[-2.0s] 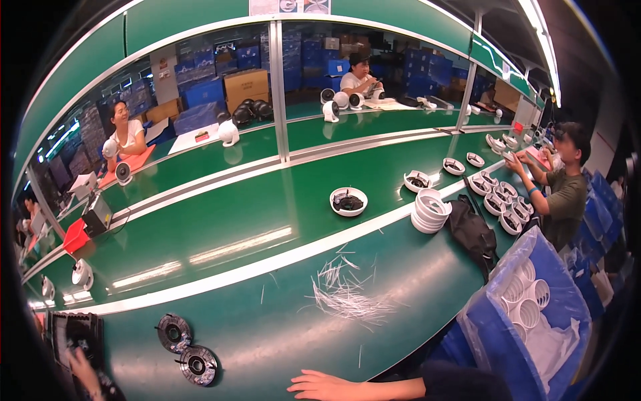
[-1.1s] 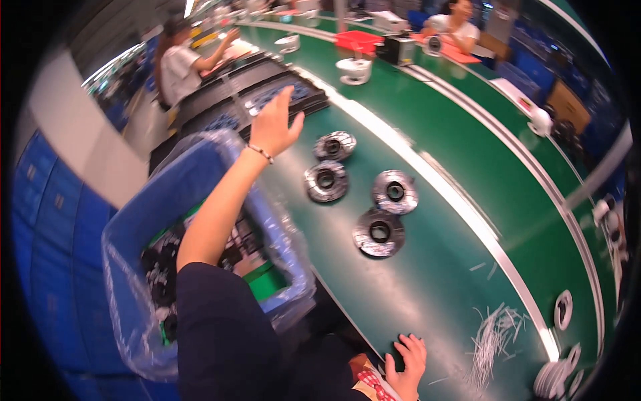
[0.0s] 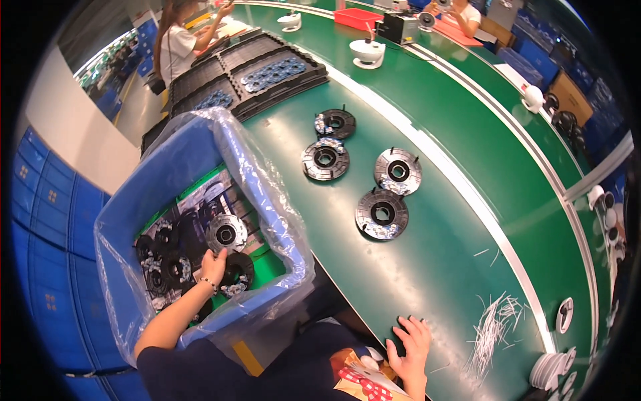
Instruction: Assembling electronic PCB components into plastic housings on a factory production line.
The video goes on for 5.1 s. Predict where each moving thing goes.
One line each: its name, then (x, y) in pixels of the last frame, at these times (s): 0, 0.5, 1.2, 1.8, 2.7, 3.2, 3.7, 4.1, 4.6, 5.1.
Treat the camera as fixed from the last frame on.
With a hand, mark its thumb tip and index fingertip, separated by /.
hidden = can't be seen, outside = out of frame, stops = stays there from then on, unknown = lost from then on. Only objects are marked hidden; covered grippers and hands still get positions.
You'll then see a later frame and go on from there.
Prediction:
pair of black discs with circuit boards: (229, 246) (191, 151) (447, 225) stops
pair of black discs with circuit boards: hidden hidden hidden (153, 245) (208, 215) (220, 203) (199, 223) (214, 108) (285, 133) (291, 130)
left hand: (223, 248)/(216, 255) (168, 158)/(174, 158) (431, 224)/(433, 192) (151, 240)/(139, 250) (214, 220)/(180, 194) (216, 196)/(206, 201) (191, 202)/(195, 203) (198, 102)/(205, 96) (265, 113)/(258, 110) (179, 236)/(168, 232)
right hand: (391, 342)/(397, 331) (389, 341)/(396, 330) (392, 338)/(399, 328) (404, 337)/(407, 328) (405, 333)/(408, 326) unknown

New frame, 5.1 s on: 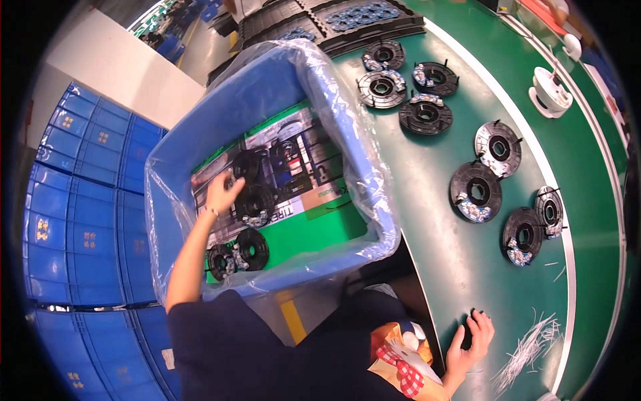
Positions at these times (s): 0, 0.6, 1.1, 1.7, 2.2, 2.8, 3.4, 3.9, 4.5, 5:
pair of black discs with circuit boards: (252, 187) (263, 187) (275, 184) (248, 84) (471, 89) (466, 86) stops
pair of black discs with circuit boards: (239, 254) (239, 254) (239, 254) (239, 254) hidden hidden (248, 253) (216, 178) (413, 189) (415, 181)
left hand: (242, 175)/(230, 170) (252, 179)/(248, 187) (271, 174)/(265, 190) (232, 68)/(232, 96) (459, 56)/(449, 69) (409, 19)/(403, 21) (253, 247)/(241, 244) (223, 148)/(218, 151) (428, 205)/(423, 175) (340, 104)/(330, 108)

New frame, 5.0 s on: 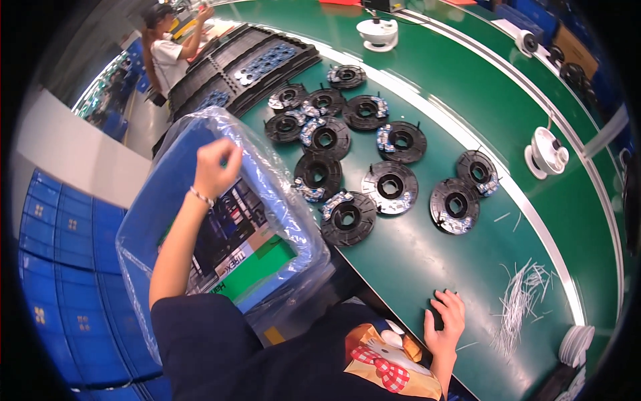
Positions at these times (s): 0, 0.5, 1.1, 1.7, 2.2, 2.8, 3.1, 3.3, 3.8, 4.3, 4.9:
green printed cardboard sheet: (232, 243) (222, 239) (179, 232) hidden hidden hidden hidden hidden hidden hidden hidden
left hand: (248, 156)/(241, 161) (285, 246)/(305, 222) (326, 344)/(314, 343) (467, 364)/(479, 381) (496, 335)/(525, 354) (464, 301)/(503, 309) (463, 295)/(504, 298) (463, 288)/(501, 281) (461, 272)/(491, 266) (475, 271)/(513, 282) (464, 264)/(508, 275)
right hand: (431, 312)/(435, 303) (433, 312)/(436, 305) (409, 373)/(411, 264) unknown

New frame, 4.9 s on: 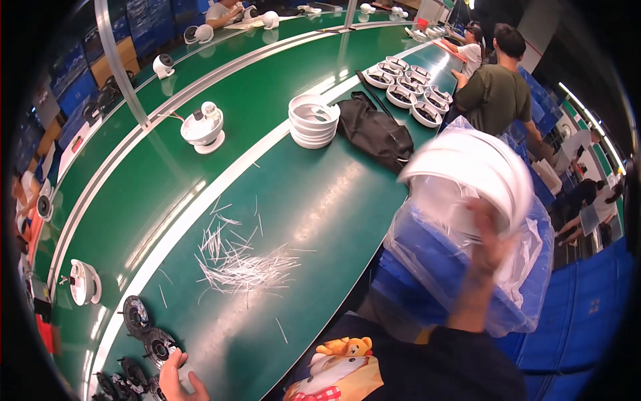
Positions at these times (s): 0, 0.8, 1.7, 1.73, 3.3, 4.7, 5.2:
stack of white plastic rings: (468, 180) (349, 149) (346, 150) (347, 150) (350, 152) stops
stack of white plastic rings: (473, 221) (473, 221) (473, 221) (473, 221) (487, 177) (396, 190) (393, 187)
left hand: (187, 375)/(172, 359) (199, 377)/(192, 356) (192, 381)/(181, 368) (192, 381)/(182, 368) (188, 375)/(178, 354) (188, 375)/(171, 356) (189, 381)/(176, 366)
right hand: (476, 221)/(481, 198) (371, 158)/(392, 159) (325, 164)/(337, 120) (326, 165)/(335, 120) (503, 201)/(497, 200) (387, 212)/(385, 206) (334, 164)/(343, 142)

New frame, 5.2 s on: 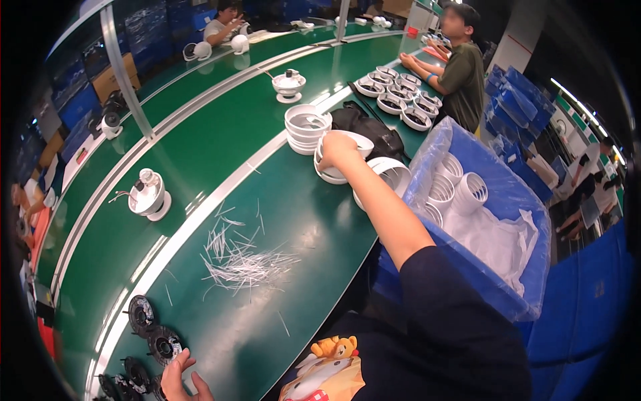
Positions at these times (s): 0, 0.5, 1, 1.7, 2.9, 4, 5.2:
stack of white plastic rings: (470, 192) (470, 192) (470, 192) (471, 195) (283, 154) (277, 151) (277, 151)
stack of white plastic rings: (431, 216) (431, 216) (431, 216) (431, 216) (431, 216) (435, 209) (305, 184)
left hand: (191, 374)/(177, 356) (190, 372)/(181, 353) (179, 371)/(159, 350) (189, 386)/(176, 369) (213, 400)/(185, 378) (193, 392)/(163, 376) (195, 394)/(163, 377)
right hand: (325, 167)/(332, 146) (322, 169)/(322, 158) (375, 129)/(373, 108) (460, 213)/(467, 203) (286, 154)/(303, 156) (431, 230)/(430, 226) (310, 192)/(334, 188)

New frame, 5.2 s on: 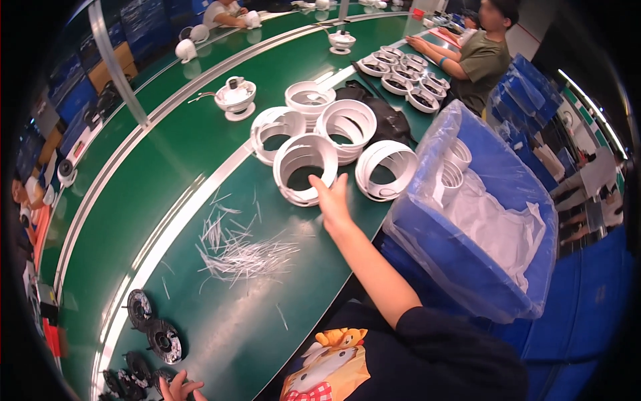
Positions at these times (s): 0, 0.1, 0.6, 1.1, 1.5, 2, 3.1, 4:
stack of white plastic rings: (450, 175) (450, 175) (450, 175) (454, 168) (431, 206) (352, 210) (341, 210) (341, 210)
stack of white plastic rings: (458, 153) (458, 153) (458, 153) (458, 153) (458, 153) (458, 153) (461, 160) (282, 269)
left hand: (195, 390)/(163, 375) (196, 389)/(161, 373) (185, 389)/(152, 374) (182, 391)/(151, 377) (184, 394)/(152, 381) (184, 394)/(150, 381) (187, 382)/(167, 370) (200, 393)/(173, 383)
right hand: (311, 178)/(336, 173) (311, 180)/(345, 175) (457, 194)/(455, 176) (446, 198)/(447, 187) (443, 229)/(448, 198) (369, 224)/(371, 212) (449, 169)/(448, 156) (322, 267)/(310, 247)

